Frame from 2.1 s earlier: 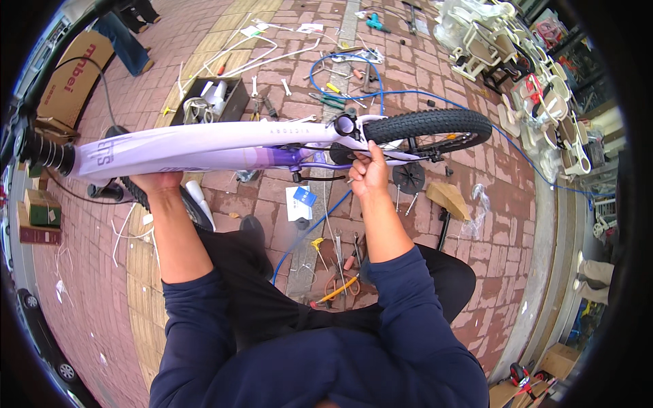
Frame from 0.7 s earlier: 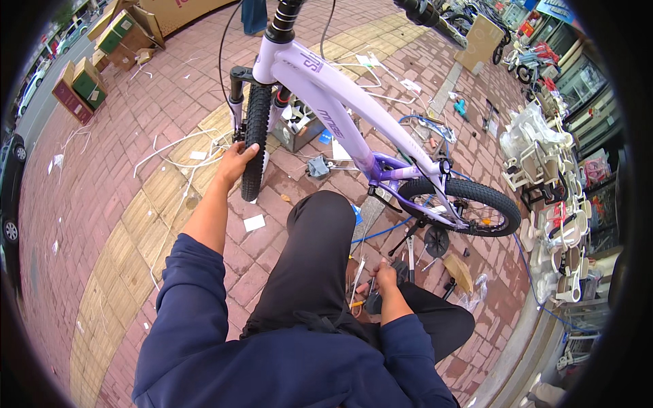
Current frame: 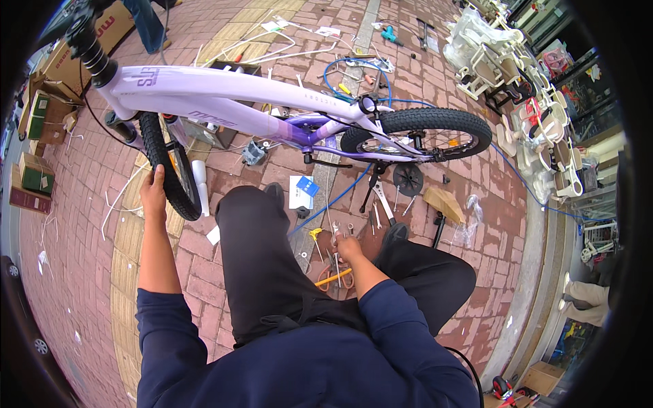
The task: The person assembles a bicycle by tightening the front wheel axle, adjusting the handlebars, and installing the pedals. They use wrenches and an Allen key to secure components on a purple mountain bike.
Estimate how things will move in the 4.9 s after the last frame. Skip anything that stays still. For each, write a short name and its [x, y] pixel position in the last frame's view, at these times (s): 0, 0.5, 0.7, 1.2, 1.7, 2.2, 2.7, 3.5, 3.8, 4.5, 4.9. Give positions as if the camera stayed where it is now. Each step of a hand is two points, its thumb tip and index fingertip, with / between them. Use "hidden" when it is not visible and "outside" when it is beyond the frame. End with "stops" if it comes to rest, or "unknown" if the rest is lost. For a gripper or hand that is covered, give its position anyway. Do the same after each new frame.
silver combination wrench: [338, 235] [350, 231] [352, 234] [357, 241] stops
left hand: [158, 167]/[160, 170] [286, 119]/[287, 115] [270, 148]/[275, 151] [263, 133]/[265, 131] [259, 126]/[259, 135] [255, 125]/[255, 135] [256, 133]/[261, 134] [271, 131]/[274, 139] [271, 132]/[273, 140] [271, 135]/[273, 142] [267, 172]/[273, 170]
right hand: [336, 232]/[335, 245] [337, 229]/[334, 239] [341, 209]/[346, 212] [408, 181]/[407, 178] [371, 237]/[374, 225] [367, 235]/[373, 227] [363, 236]/[368, 227] stops

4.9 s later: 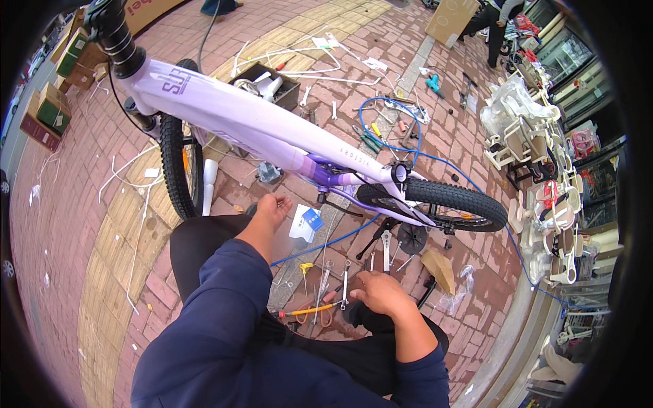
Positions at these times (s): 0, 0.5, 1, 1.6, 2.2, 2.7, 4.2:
flat steel pedal wrench with black grip: [387, 250] [387, 250] [387, 250] [387, 250] [387, 250] [383, 260] [420, 270]
black bicycle pedals: [268, 173] [268, 173] [268, 173] [268, 173] hidden hidden [420, 241]
small clear plastic pedal bag: [268, 173] [268, 173] [268, 173] [268, 173] hidden hidden [422, 243]
left hand: [277, 194]/[283, 194] [248, 159]/[253, 157] [256, 115]/[277, 121] [247, 146]/[255, 157] [328, 212]/[323, 196] [274, 200]/[272, 186] [403, 232]/[423, 223]
right hand: [354, 293]/[361, 278] [353, 290]/[360, 276] [352, 291]/[361, 279] [354, 294]/[362, 284] [355, 281]/[363, 280] [377, 280]/[387, 275] [424, 306]/[423, 307]

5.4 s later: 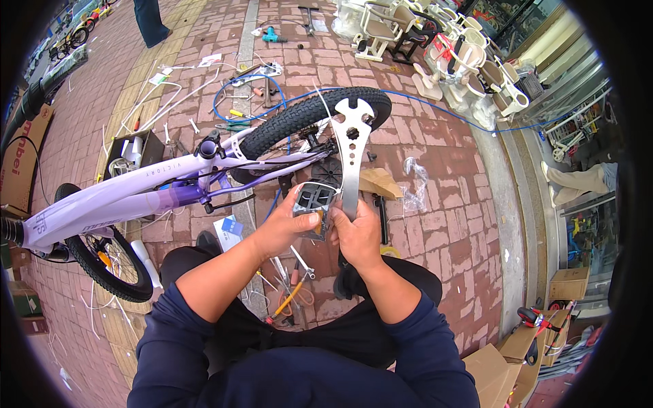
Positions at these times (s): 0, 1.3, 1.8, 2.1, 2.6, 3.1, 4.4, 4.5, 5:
flat steel pedal wrench with black grip: [351, 163] [362, 164] [391, 157] [411, 155] [442, 163] [348, 176] [299, 197] [294, 202] [374, 224]
black bicycle pedals: [314, 207] [313, 199] [321, 229] [327, 234] [296, 211] [298, 200] [320, 244] [321, 249] [300, 243]
small clear plastic pedal bag: [316, 209] [325, 203] [335, 215] [361, 206] [379, 196] [336, 251] stops
white plastic strap: [326, 107] [330, 147] [348, 157] [410, 178] [377, 242] [364, 267] hidden hidden hidden
left hand: [316, 215]/[320, 187] [282, 177]/[310, 183] [303, 232]/[326, 202] [306, 238]/[326, 214] [289, 214]/[291, 188] [287, 203]/[275, 175] [316, 252]/[318, 215] [318, 259]/[322, 216] [297, 243]/[299, 221]
right hand: [329, 211]/[334, 209] [342, 205]/[340, 206] [367, 198]/[368, 198] [379, 190]/[380, 191] [403, 183]/[414, 187] [338, 240]/[347, 232] [314, 232]/[325, 229] [315, 237]/[325, 232] [368, 251]/[369, 255]

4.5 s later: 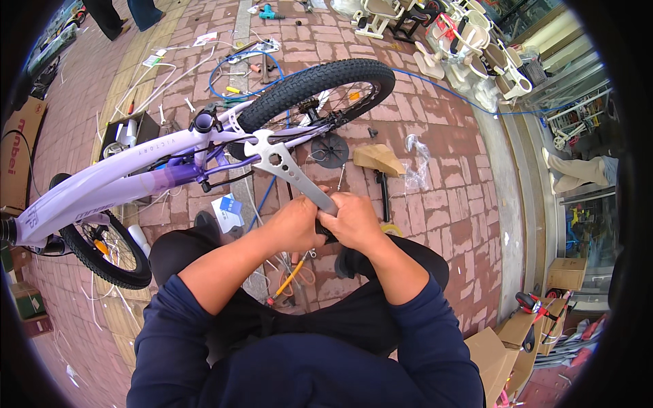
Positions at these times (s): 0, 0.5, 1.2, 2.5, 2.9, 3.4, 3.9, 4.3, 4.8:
flat steel pedal wrench with black grip: [296, 176] [382, 195] [340, 237] [359, 186] [358, 185] [346, 181] [339, 190] [335, 195] [343, 177]
black bicycle pedals: [323, 226] [300, 222] [307, 220] [340, 200] [341, 203] [342, 208] [336, 201] [337, 201] [343, 205]
left hand: [321, 237]/[324, 191] [297, 220]/[300, 198] [308, 228]/[302, 216] [334, 205]/[337, 198] [335, 208]/[337, 203] [336, 215]/[339, 206] [334, 206]/[332, 198] [335, 206]/[332, 199] [336, 211]/[338, 203]
right hand: [318, 214]/[328, 209] [373, 228]/[374, 232] [334, 244]/[335, 244] [345, 211]/[347, 215] [344, 206]/[346, 216] [343, 207]/[350, 211] [334, 209]/[337, 218] [336, 211]/[338, 219] [343, 201]/[347, 207]

